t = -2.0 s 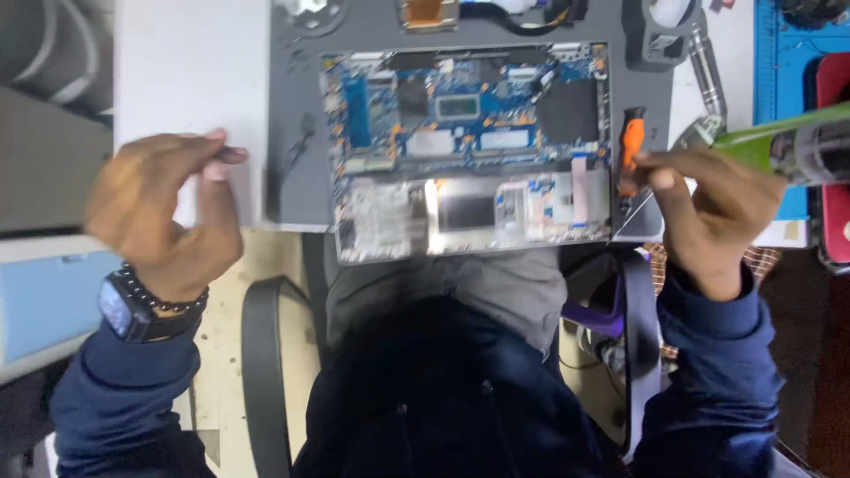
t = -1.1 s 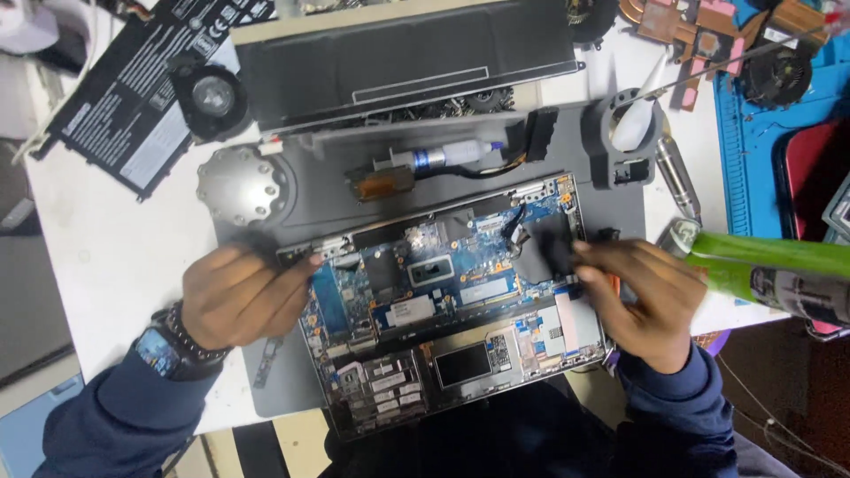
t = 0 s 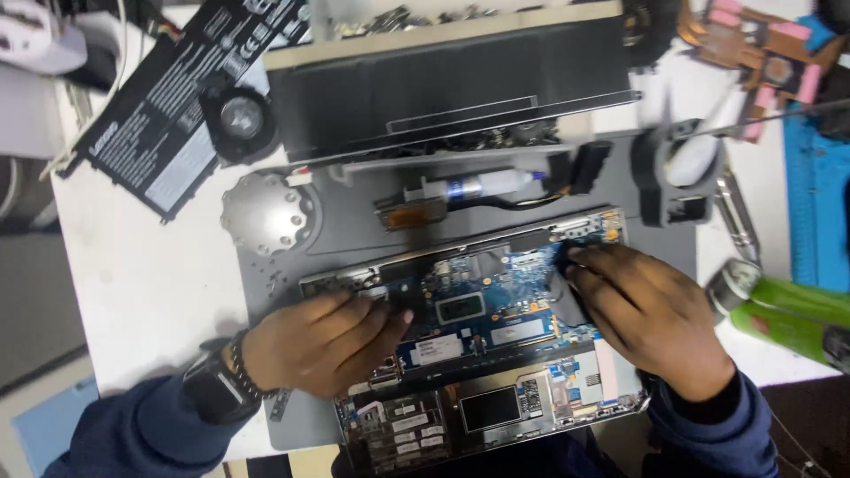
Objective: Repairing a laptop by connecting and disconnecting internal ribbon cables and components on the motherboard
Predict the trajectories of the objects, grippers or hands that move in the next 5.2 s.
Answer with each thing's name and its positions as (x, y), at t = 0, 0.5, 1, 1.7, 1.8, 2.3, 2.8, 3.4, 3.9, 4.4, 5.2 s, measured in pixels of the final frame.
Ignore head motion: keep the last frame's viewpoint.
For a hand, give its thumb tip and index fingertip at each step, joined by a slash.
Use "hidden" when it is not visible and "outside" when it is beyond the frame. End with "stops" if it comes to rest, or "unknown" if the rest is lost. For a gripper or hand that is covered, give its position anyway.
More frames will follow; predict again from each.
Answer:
left hand: (384, 348)/(409, 319) (383, 332)/(405, 309) (384, 316)/(406, 299) (387, 337)/(399, 308) (383, 332)/(401, 309) (380, 327)/(401, 309) (374, 324)/(396, 309) (370, 319)/(396, 299) (366, 318)/(393, 296) (373, 320)/(401, 291) (369, 328)/(393, 312)
right hand: (578, 290)/(571, 267) (555, 308)/(548, 284) (556, 308)/(551, 287) (558, 310)/(551, 288) (560, 310)/(555, 291) (561, 309)/(554, 291) (558, 312)/(554, 294) (557, 313)/(556, 295) (557, 313)/(554, 292) stops

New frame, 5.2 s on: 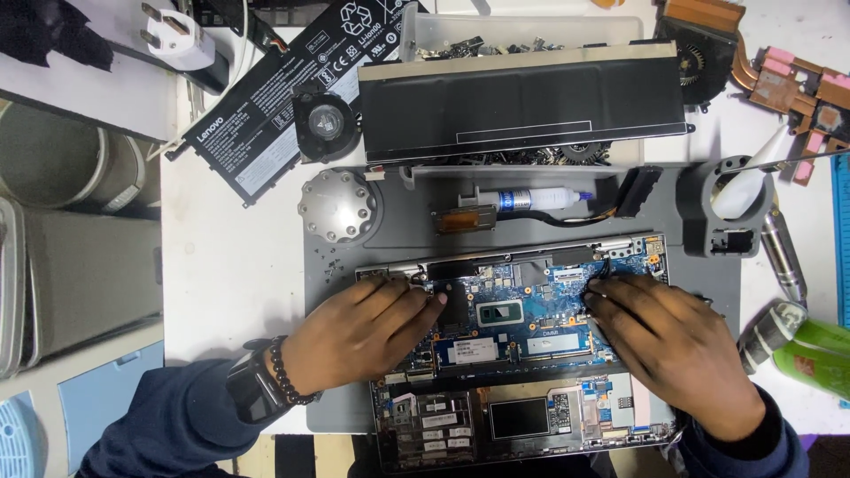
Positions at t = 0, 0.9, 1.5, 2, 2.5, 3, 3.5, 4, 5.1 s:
left hand: (420, 313)/(443, 300) (413, 307)/(435, 297) (414, 310)/(443, 295) (417, 310)/(444, 289) (399, 310)/(438, 280) (403, 303)/(427, 283) (396, 297)/(420, 279) (400, 298)/(408, 297) (396, 298)/(397, 302)
right hand: (596, 324)/(591, 299) (597, 325)/(591, 300) (594, 323)/(592, 300) (595, 325)/(588, 299) (594, 324)/(586, 298) (596, 324)/(589, 298) (587, 353)/(588, 311) (516, 422)/(507, 373) (417, 302)/(413, 298)

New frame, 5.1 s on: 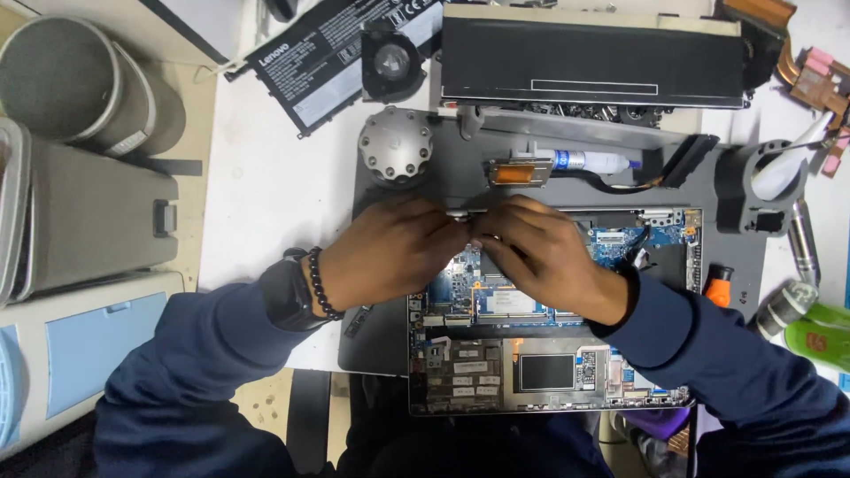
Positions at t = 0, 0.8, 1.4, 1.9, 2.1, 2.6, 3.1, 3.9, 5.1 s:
left hand: (454, 238)/(451, 243) (449, 238)/(440, 242) (451, 237)/(435, 236) (442, 232)/(442, 234) (450, 235)/(438, 236) (441, 229)/(437, 237) (438, 250)/(437, 252) (462, 265)/(433, 270) (467, 265)/(463, 256)
right hand: (476, 242)/(471, 239) (467, 238)/(462, 229) (465, 247)/(461, 230) (469, 237)/(469, 235) (464, 237)/(465, 233) (466, 238)/(463, 235) (475, 256)/(463, 247) (471, 272)/(472, 263) (498, 274)/(482, 256)

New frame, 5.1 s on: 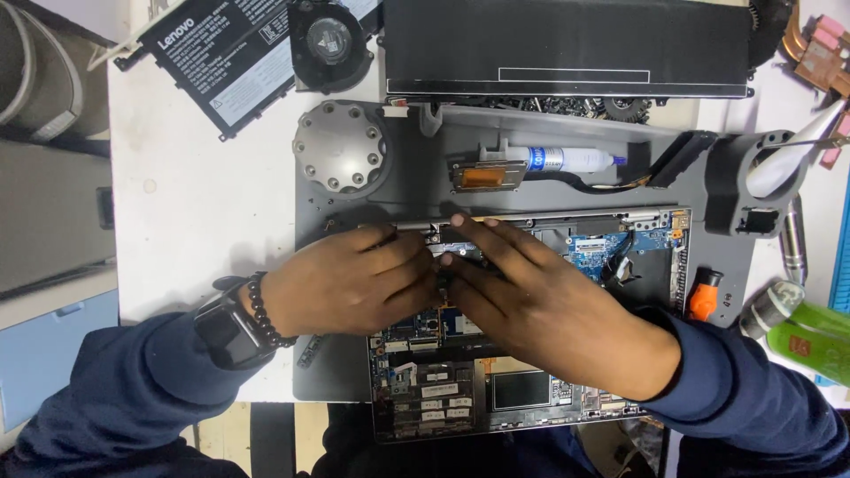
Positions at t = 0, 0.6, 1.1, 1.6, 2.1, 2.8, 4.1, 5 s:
black display cable with silver connector: (618, 260) (618, 260) (618, 260) (615, 254) (628, 240) (621, 239) (614, 247) (619, 250)
left hand: (432, 291)/(428, 279) (449, 320)/(444, 274) (458, 301)/(455, 280) (598, 325)/(606, 305) (647, 295)/(643, 280) (642, 315)/(666, 294) (634, 326)/(654, 310) (652, 339)/(668, 330)
right hand: (468, 302)/(449, 281) (498, 305)/(473, 287) (769, 322)/(754, 294) (665, 286)/(641, 264) (680, 257)/(659, 236) (663, 253)/(655, 230) (663, 255)/(641, 242) (654, 261)/(635, 242)

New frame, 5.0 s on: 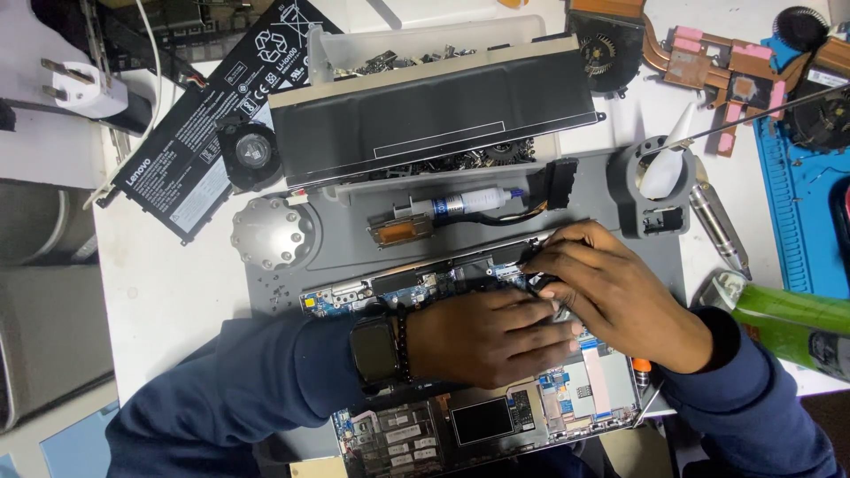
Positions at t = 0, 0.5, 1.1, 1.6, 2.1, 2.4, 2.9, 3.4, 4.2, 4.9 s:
black display cable with silver connector: (533, 275) (535, 266) (553, 264) (548, 261) (536, 261) (535, 263) (534, 265) (530, 262) (520, 269) (523, 264)
left hand: (554, 356)/(569, 345) (540, 305)/(538, 284) (537, 281)/(531, 266) (528, 276)/(528, 261) (531, 279)/(531, 265) (533, 281)/(527, 271) (538, 286)/(528, 268) (537, 283)/(528, 276) (503, 275)/(500, 281) (507, 281)/(500, 277)
right hand: (542, 283)/(526, 269) (546, 290)/(535, 262) (568, 281)/(565, 257) (568, 275)/(559, 266) (547, 284)/(534, 252) (552, 288)/(531, 255) (536, 292)/(534, 263) (543, 281)/(534, 267) (534, 284)/(527, 270) (534, 281)/(521, 281)

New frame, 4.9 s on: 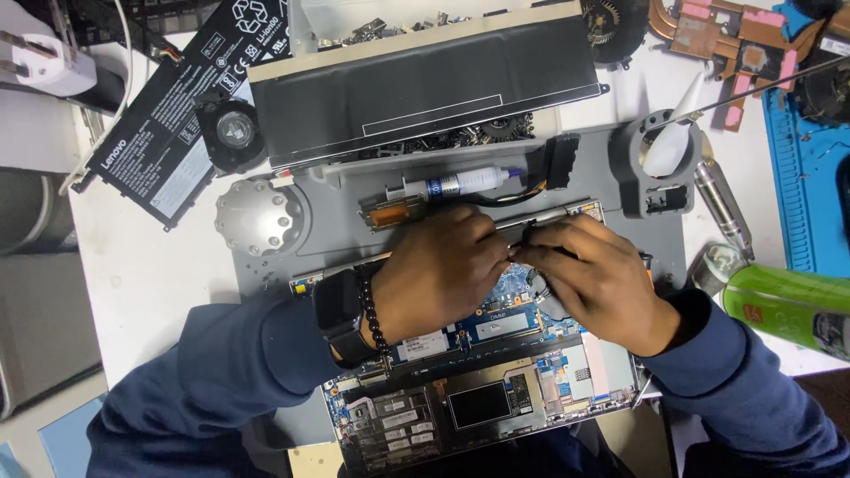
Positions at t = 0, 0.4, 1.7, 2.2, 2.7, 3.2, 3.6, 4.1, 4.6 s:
left hand: (506, 261)/(498, 257) (504, 259)/(493, 257) (487, 283)/(492, 282) (491, 278)/(502, 276) (491, 273)/(508, 260) (497, 275)/(511, 261) (503, 255)/(509, 254) stops

